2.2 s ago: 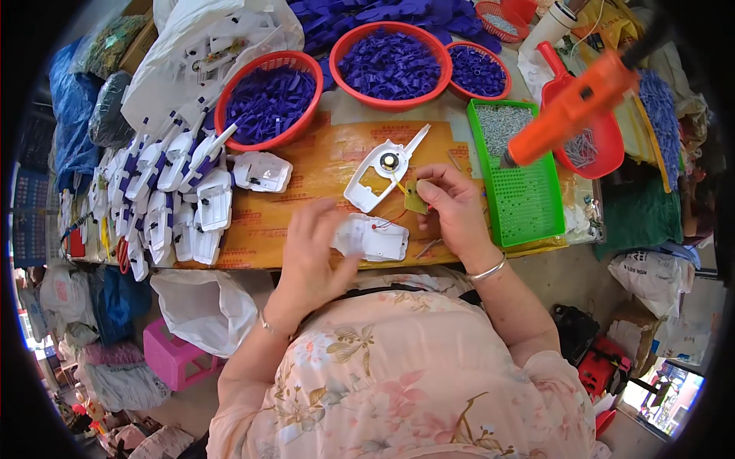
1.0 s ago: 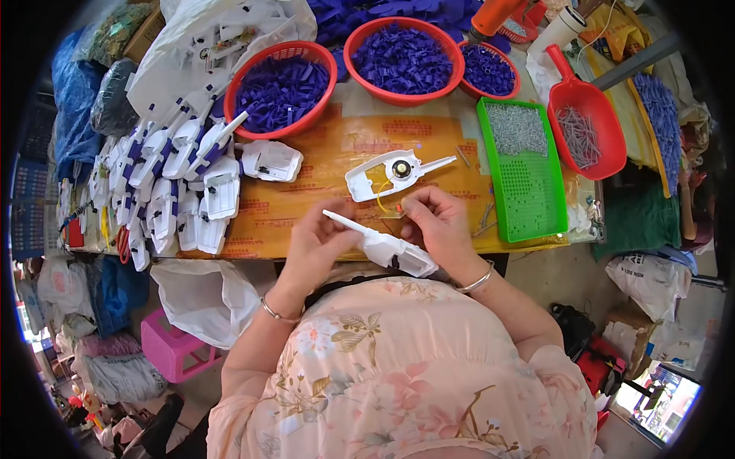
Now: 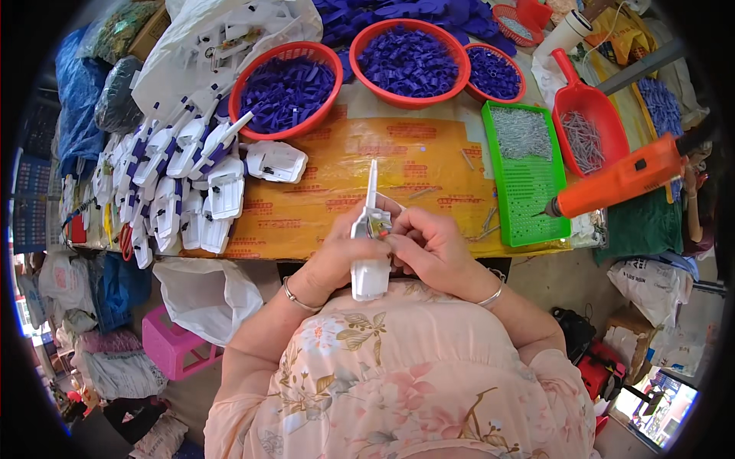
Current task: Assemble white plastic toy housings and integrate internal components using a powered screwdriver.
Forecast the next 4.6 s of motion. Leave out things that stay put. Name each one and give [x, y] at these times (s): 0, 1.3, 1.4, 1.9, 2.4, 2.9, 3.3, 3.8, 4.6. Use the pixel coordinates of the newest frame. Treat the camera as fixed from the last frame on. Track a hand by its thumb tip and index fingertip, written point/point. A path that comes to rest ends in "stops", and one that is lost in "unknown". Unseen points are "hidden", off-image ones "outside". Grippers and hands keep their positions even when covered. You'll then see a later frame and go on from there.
white plastic housing with long stem: [371, 252] [360, 215] [362, 215] [371, 221] [382, 233] [389, 229] [387, 235] stops
white housing cover with round buzzer: hidden [402, 225] [404, 217] [414, 218] [421, 234] hidden hidden hidden hidden
small yellow-green circuit board: [379, 225] [406, 172] [412, 164] [409, 180] [400, 197] [389, 208] stops
left hand: [389, 246]/[400, 210] [358, 215]/[377, 171] [360, 215]/[380, 176] [377, 218]/[394, 183] [388, 236]/[398, 192] [392, 230]/[393, 190] [379, 226]/[396, 198] stops
right hand: [391, 243]/[390, 239] [420, 182]/[410, 167] [429, 175]/[419, 161] [430, 174]/[419, 164] [417, 190]/[413, 183] [406, 202]/[408, 193] [406, 211]/[411, 207] stops

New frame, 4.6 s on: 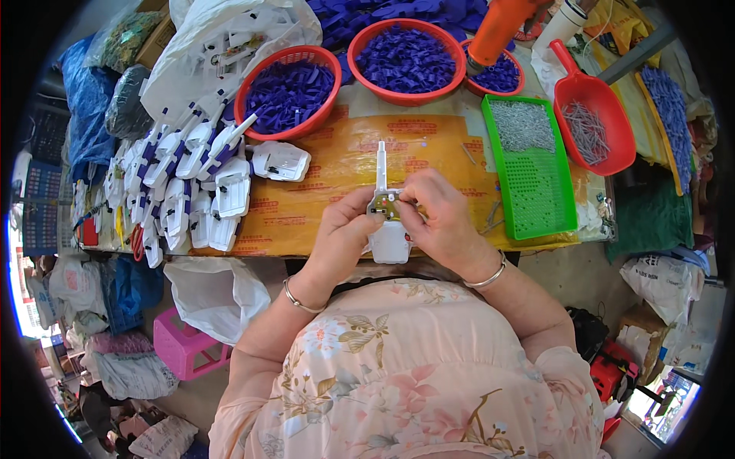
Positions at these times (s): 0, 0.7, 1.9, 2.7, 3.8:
white plastic housing with long stem: [388, 231] [382, 237] [383, 240] [382, 235] [404, 220]
small yellow-green circuit board: [387, 207] [381, 217] [382, 219] [381, 215] [404, 197]
left hand: [379, 219]/[392, 195] [373, 215]/[383, 207] [377, 217]/[377, 208] [386, 229]/[395, 201] [394, 209]/[412, 191]
right hand: [403, 204]/[409, 200] [396, 221]/[401, 214] [395, 222]/[401, 213] [409, 208]/[400, 191] [575, 89]/[582, 54]

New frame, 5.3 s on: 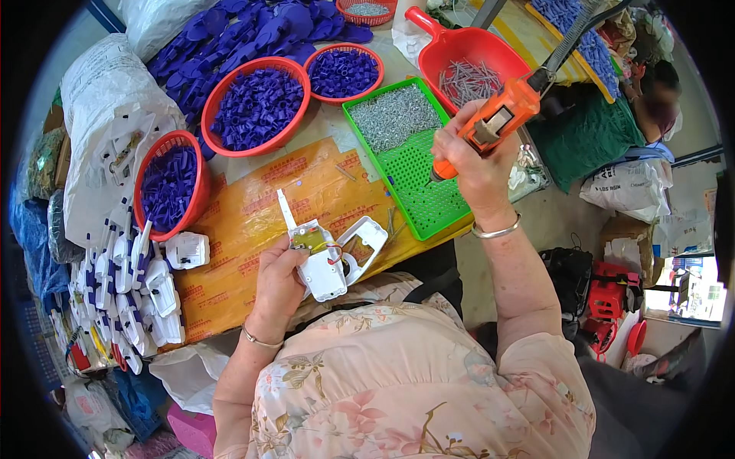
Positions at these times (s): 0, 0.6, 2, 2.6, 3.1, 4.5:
small yellow-green circuit board: [309, 241] [309, 241] [316, 237] [314, 236] [314, 238] [310, 257]
orange electric screwdriver: [491, 124] [488, 127] [419, 179] [408, 184] [389, 81] [389, 81]
left hand: [303, 254]/[316, 229] [303, 256]/[316, 229] [315, 253]/[329, 226] [314, 251]/[327, 225] [311, 252]/[326, 223] [306, 256]/[305, 239]
right hand: [441, 136]/[458, 118] [439, 138]/[457, 122] [303, 251]/[320, 206] [303, 242]/[315, 212] [357, 197]/[381, 106] [311, 243]/[309, 232]

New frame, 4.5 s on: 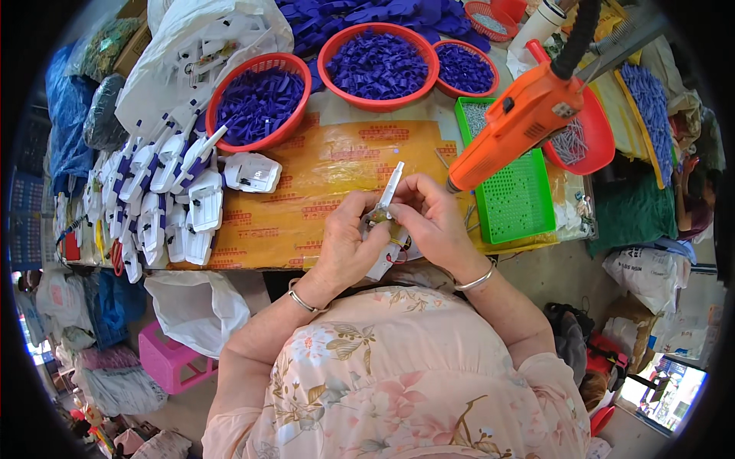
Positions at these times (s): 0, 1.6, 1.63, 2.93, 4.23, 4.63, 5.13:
white plastic housing with long stem: [382, 239] [373, 253] [373, 253] [370, 253] stops
small yellow-green circuit board: [385, 223] [371, 237] stops
left hand: [379, 220]/[384, 205] [359, 223]/[366, 222] [359, 223]/[366, 222] [354, 220]/[359, 221] [351, 199]/[363, 209] [350, 199]/[364, 208] [350, 204]/[357, 218]
right hand: [392, 210]/[394, 199] [375, 217]/[371, 209] [375, 217]/[372, 208] [376, 218]/[372, 210] [369, 198]/[367, 197] [362, 199]/[354, 194] [364, 195]/[358, 188]

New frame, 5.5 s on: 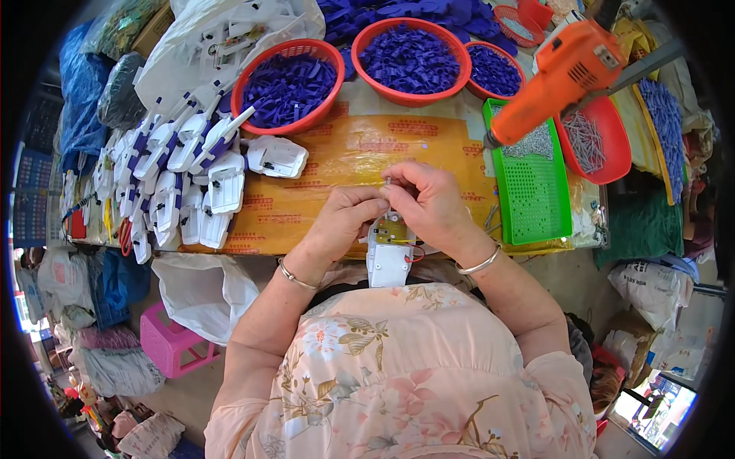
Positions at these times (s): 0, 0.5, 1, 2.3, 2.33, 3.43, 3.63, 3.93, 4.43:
white plastic housing with long stem: [389, 248] [389, 247] [390, 245] [388, 247] [389, 247] [386, 244] [375, 245] stops
small yellow-green circuit board: [392, 232] [391, 231] [391, 229] [389, 231] [389, 231] [387, 228] [375, 229] stops
orange electric screwdriver: [558, 80] [558, 80] [558, 80] [558, 80] [558, 80] [612, 144] [611, 161] [614, 154] [606, 172]
left hand: [383, 201]/[393, 206] [380, 199]/[394, 202] [381, 197]/[394, 203] [381, 197]/[393, 206] [382, 196]/[395, 206] [376, 197]/[385, 210] [364, 199]/[373, 211] [364, 198]/[374, 207] [357, 198]/[366, 207]
right hand: [391, 188]/[389, 178] [388, 188]/[385, 180] [386, 186]/[381, 183] [384, 186]/[381, 185] [385, 186]/[382, 182] [606, 166]/[582, 103] [587, 189]/[583, 141] [589, 173]/[592, 142] [585, 160]/[589, 160]

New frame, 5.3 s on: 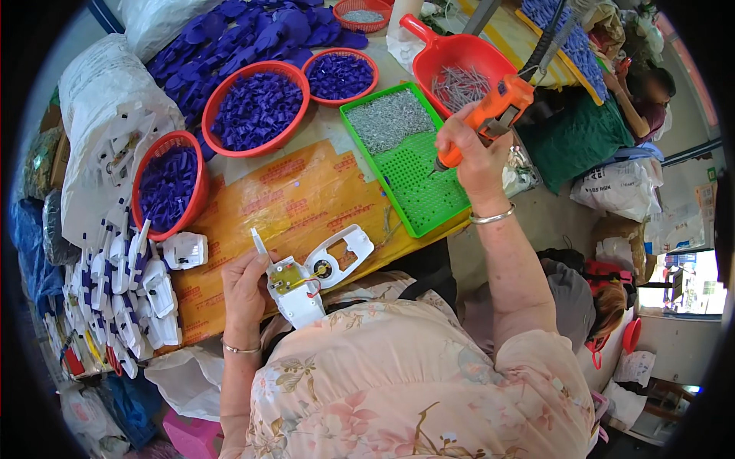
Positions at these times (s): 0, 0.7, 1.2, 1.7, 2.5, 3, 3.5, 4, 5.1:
orange electric screwdriver: [488, 118] [316, 207] [279, 205] [280, 198] [280, 193] [312, 224] [322, 239] [320, 225] [278, 161]
left hand: [262, 256]/[275, 260] [275, 253]/[288, 263] [279, 250]/[293, 258] [273, 249]/[290, 259] [276, 251]/[288, 265] [277, 253]/[289, 259] [276, 254]/[288, 260] [277, 253]/[289, 260] [280, 258]/[292, 257]
right hand: [451, 122]/[459, 119] [267, 301]/[272, 217] [229, 308]/[239, 229] [225, 298]/[233, 233] [233, 298]/[241, 224] [281, 326]/[280, 248] [286, 332]/[286, 260] [277, 320]/[281, 243] [222, 252]/[237, 212]

